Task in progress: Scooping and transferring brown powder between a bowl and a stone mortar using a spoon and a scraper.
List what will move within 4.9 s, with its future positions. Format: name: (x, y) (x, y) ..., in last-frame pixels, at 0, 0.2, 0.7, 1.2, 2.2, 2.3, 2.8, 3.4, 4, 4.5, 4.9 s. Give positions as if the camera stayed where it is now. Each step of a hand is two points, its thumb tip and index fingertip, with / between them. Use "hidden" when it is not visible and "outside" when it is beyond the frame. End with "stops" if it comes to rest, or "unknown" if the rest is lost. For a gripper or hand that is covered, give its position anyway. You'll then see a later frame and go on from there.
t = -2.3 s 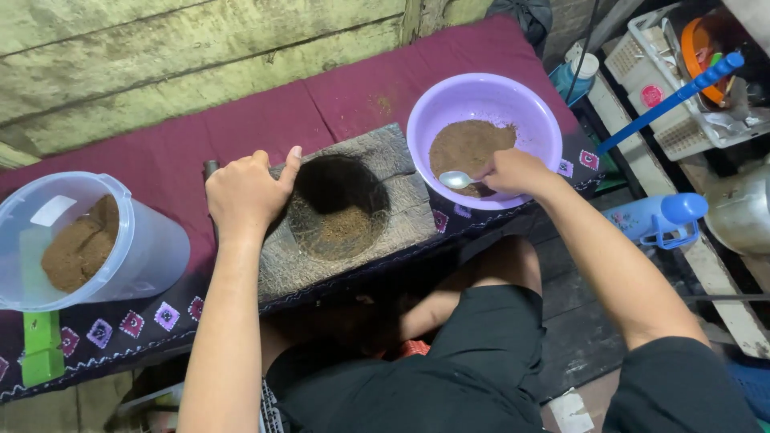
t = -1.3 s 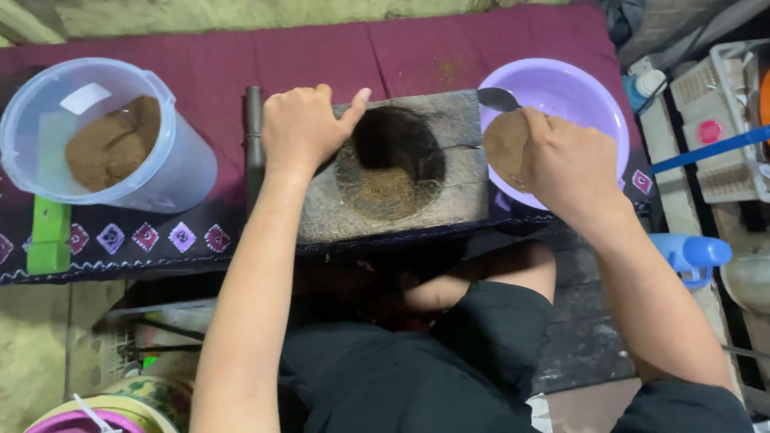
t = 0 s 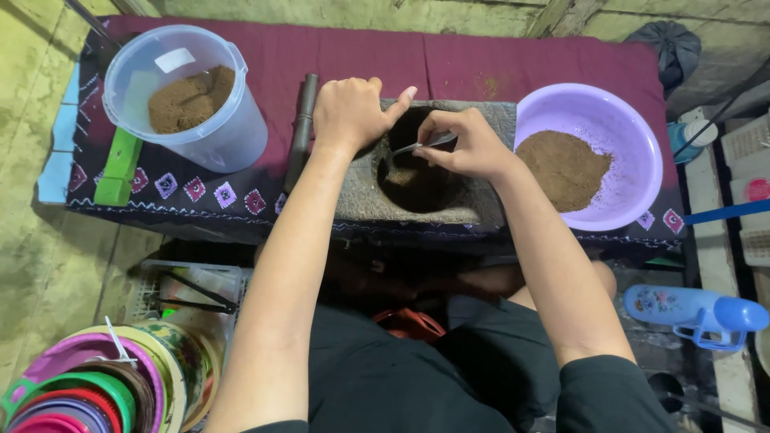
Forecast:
metal spoon: (417, 146) (423, 144) (432, 135) (426, 133) (421, 134) (420, 132) (428, 132) (438, 139) (437, 172) stops
grey rectangular block mortar: (421, 164) (424, 161) (424, 158) (417, 146) (416, 148) (417, 148) (417, 143) (417, 150) (419, 151) (423, 151) (426, 153)
left hand: (413, 91)/(367, 109) (419, 98)/(373, 104) (423, 93)/(378, 103) (420, 70)/(383, 90) (411, 78)/(380, 93) (412, 80)/(381, 93) (409, 75)/(377, 92) (409, 78)/(377, 96) (413, 75)/(370, 110) (436, 76)/(391, 89) (430, 73)/(406, 79)
right hand: (413, 153)/(419, 146) (423, 154)/(422, 144) (427, 123)/(433, 122) (422, 114)/(427, 110) (417, 113)/(420, 111) (418, 110)/(419, 110) (426, 127)/(431, 130) (428, 127)/(418, 124) (438, 143)/(434, 143) (431, 145)/(425, 143) (433, 148)/(420, 144)

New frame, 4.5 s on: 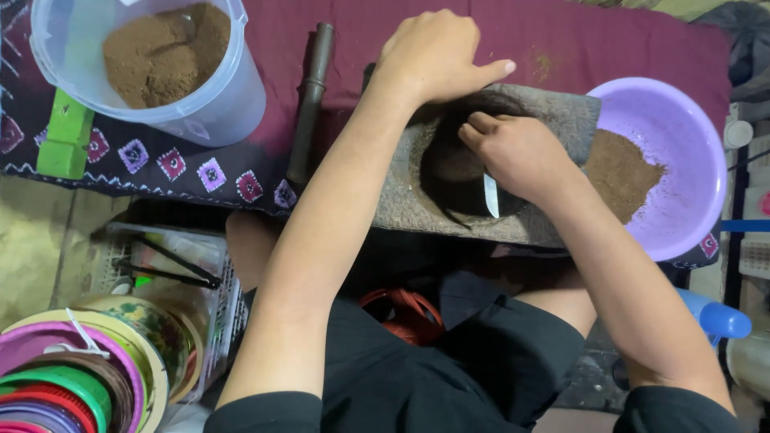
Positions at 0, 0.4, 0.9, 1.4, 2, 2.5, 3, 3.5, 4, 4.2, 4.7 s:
metal spoon: (490, 186) (490, 181) (494, 186) (497, 188) (501, 192) (504, 194) (509, 191) (500, 194) (505, 188) (495, 193) (498, 199)
left hand: (511, 64)/(450, 75) (502, 57)/(466, 58) (498, 47)/(457, 77) (495, 49)/(451, 73) (493, 51)/(456, 63) (492, 49)/(460, 53) stops
right hand: (484, 148)/(476, 144) (484, 151)/(468, 143) (489, 167)/(475, 153) (489, 170)/(468, 152) (493, 183)/(475, 158) (496, 181)/(479, 163) (481, 156)/(466, 153) (495, 177)/(478, 164) (474, 160)/(462, 155) (472, 159)/(460, 153) (484, 184)/(474, 177)

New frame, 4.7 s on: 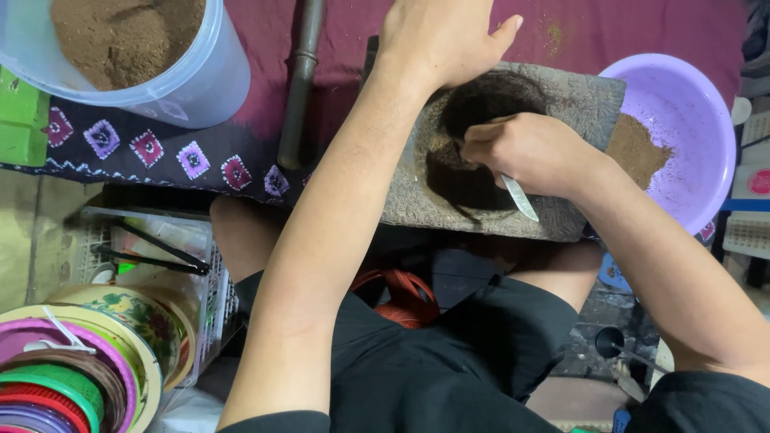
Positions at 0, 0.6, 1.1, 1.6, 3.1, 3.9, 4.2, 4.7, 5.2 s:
metal spoon: (511, 186) (509, 185) (512, 181) (506, 187) (525, 201) (529, 184) (524, 200) (474, 191) (473, 165)
left hand: (518, 19)/(478, 16) (516, 18)/(477, 20) (514, 21)/(475, 20) (517, 19)/(476, 21) (522, 18)/(465, 48) (522, 17)/(466, 48) stops
right hand: (497, 170)/(487, 162) (501, 167)/(495, 155) (494, 152)/(486, 147) (507, 161)/(499, 157) (493, 179)/(494, 179) (492, 147)/(472, 145) (505, 168)/(507, 169) (497, 162)/(486, 155) (490, 183)/(464, 176)

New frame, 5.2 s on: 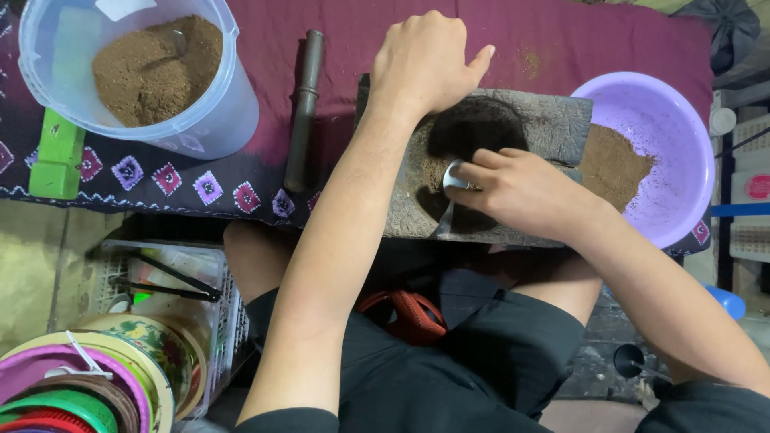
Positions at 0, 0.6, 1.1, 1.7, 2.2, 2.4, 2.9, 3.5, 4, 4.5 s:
metal spoon: (458, 178) (501, 156) (510, 176) (490, 200) (482, 201) (491, 194) (680, 188) (681, 206) (627, 211) (704, 203)
left hand: (491, 45)/(444, 72) (492, 45)/(446, 75) (495, 46)/(448, 74) (494, 43)/(447, 75) (499, 56)/(457, 74) (498, 58)/(455, 74) (493, 62)/(446, 80) (488, 60)/(449, 74) (484, 74)/(451, 80) (499, 93)/(443, 102)
right hand: (475, 194)/(451, 189) (506, 161)/(525, 170) (522, 197)/(517, 191) (499, 206)/(498, 212) (492, 195)/(480, 216) (514, 189)/(499, 210) (719, 198)/(696, 196) (674, 221)/(676, 220) (626, 221)/(627, 222) (727, 241)/(718, 224)

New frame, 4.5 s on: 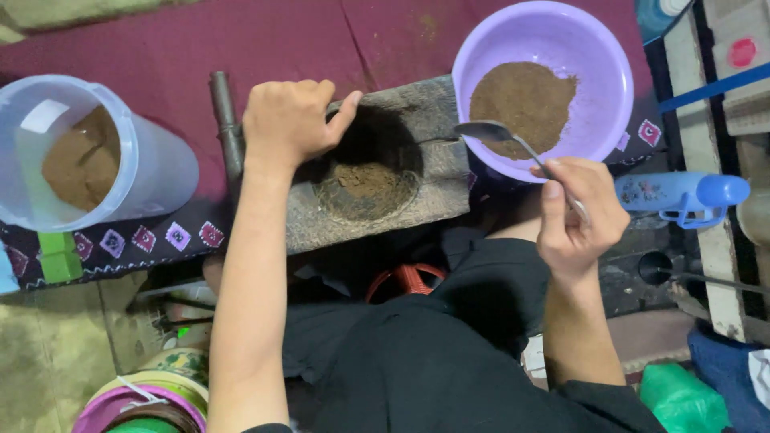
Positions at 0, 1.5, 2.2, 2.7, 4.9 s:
metal spoon: (529, 150) (393, 177) (391, 178) (394, 166) (387, 166)
grey rectangular block mortar: (365, 165) hidden (383, 148) (384, 140) hidden
right hand: (553, 180)/(547, 165) (386, 133)/(384, 133) (370, 138)/(371, 139) (387, 135)/(375, 130) (396, 177)/(395, 178)

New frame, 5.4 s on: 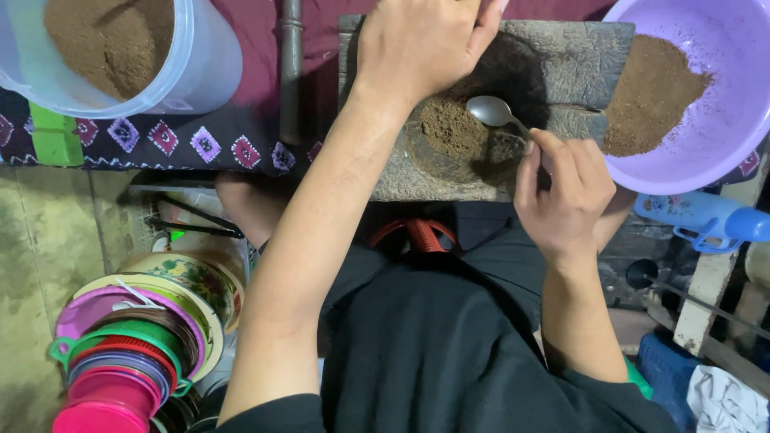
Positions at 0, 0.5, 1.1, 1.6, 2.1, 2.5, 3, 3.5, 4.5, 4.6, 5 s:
metal spoon: (519, 125) (501, 140) (487, 155) (507, 149) (653, 151) (720, 143) (661, 150) (676, 125) (618, 139) (626, 141) (635, 141)
right hand: (536, 141)/(532, 135) (513, 158)/(509, 164) (502, 160)/(499, 168) (540, 147)/(529, 158) (714, 166)/(690, 163) (722, 163)/(711, 163) (658, 162)/(659, 164) (671, 145)/(661, 139) (605, 164)/(599, 158) (622, 165)/(614, 159) (614, 161)/(609, 157)

